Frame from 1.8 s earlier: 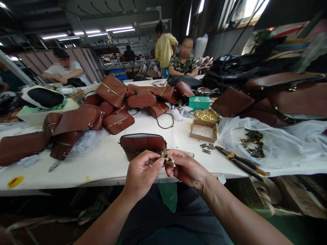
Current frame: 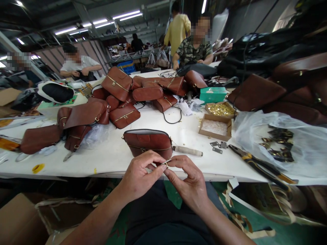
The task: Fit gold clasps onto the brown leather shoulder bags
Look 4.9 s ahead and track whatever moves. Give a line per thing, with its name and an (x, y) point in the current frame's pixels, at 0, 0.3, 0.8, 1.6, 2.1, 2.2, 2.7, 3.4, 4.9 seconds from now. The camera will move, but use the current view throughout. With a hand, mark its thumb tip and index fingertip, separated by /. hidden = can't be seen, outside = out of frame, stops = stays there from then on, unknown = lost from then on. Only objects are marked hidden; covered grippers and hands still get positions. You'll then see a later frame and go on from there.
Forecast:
brown leather shoulder bag: (148, 142) (148, 142) (148, 142) (149, 143) (146, 147) stops
gold clasp: (166, 163) (163, 160) (155, 156) (153, 150) (148, 146) (146, 146) (145, 145) (143, 145) (142, 149)
left hand: (165, 166)/(167, 164) (159, 165)/(161, 150) (152, 160)/(156, 157) (138, 139)/(140, 130) (137, 142)/(141, 143) (137, 143)/(141, 142) (136, 146)/(144, 145) (136, 149)/(143, 149) (140, 152)/(142, 149)
right hand: (166, 169)/(166, 166) (164, 163)/(165, 163) (157, 159)/(157, 159) (153, 153)/(153, 155) (148, 149)/(148, 150) (147, 149)/(147, 150) (146, 148)/(146, 150) (144, 146)/(146, 150) (144, 148)/(144, 138)

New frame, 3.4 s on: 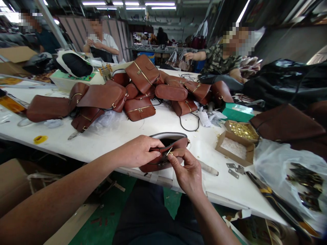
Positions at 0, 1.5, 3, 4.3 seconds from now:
brown leather shoulder bag: (163, 152) (163, 153) (152, 169) (149, 155)
gold clasp: (169, 152) (167, 156) (163, 157) hidden
left hand: (161, 154)/(166, 156) (164, 159)/(165, 155) (158, 165)/(170, 157) (163, 181)/(166, 177)
right hand: (170, 154)/(171, 159) (172, 157)/(175, 146) (165, 161)/(166, 167) (179, 182)/(176, 182)

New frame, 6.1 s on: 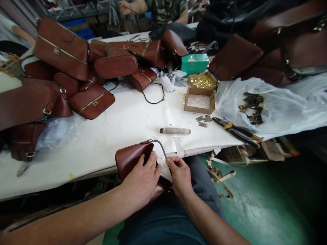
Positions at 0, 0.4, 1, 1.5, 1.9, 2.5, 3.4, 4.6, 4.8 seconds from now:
small grey metal backing plate: (203, 125) (203, 125) (203, 122) (163, 160) stops
left hand: (164, 184)/(161, 164) (165, 193)/(163, 166) (160, 186)/(162, 166) (159, 184)/(159, 165) (158, 183)/(159, 164) (158, 183)/(161, 167) (157, 181)/(160, 168) stops
right hand: (167, 158)/(170, 160) (168, 163)/(171, 164) (201, 125)/(202, 124) (160, 160)/(162, 155) (161, 162)/(157, 161) (162, 161)/(158, 160) (163, 162)/(159, 157) (166, 164)/(163, 158) (166, 165)/(162, 158)

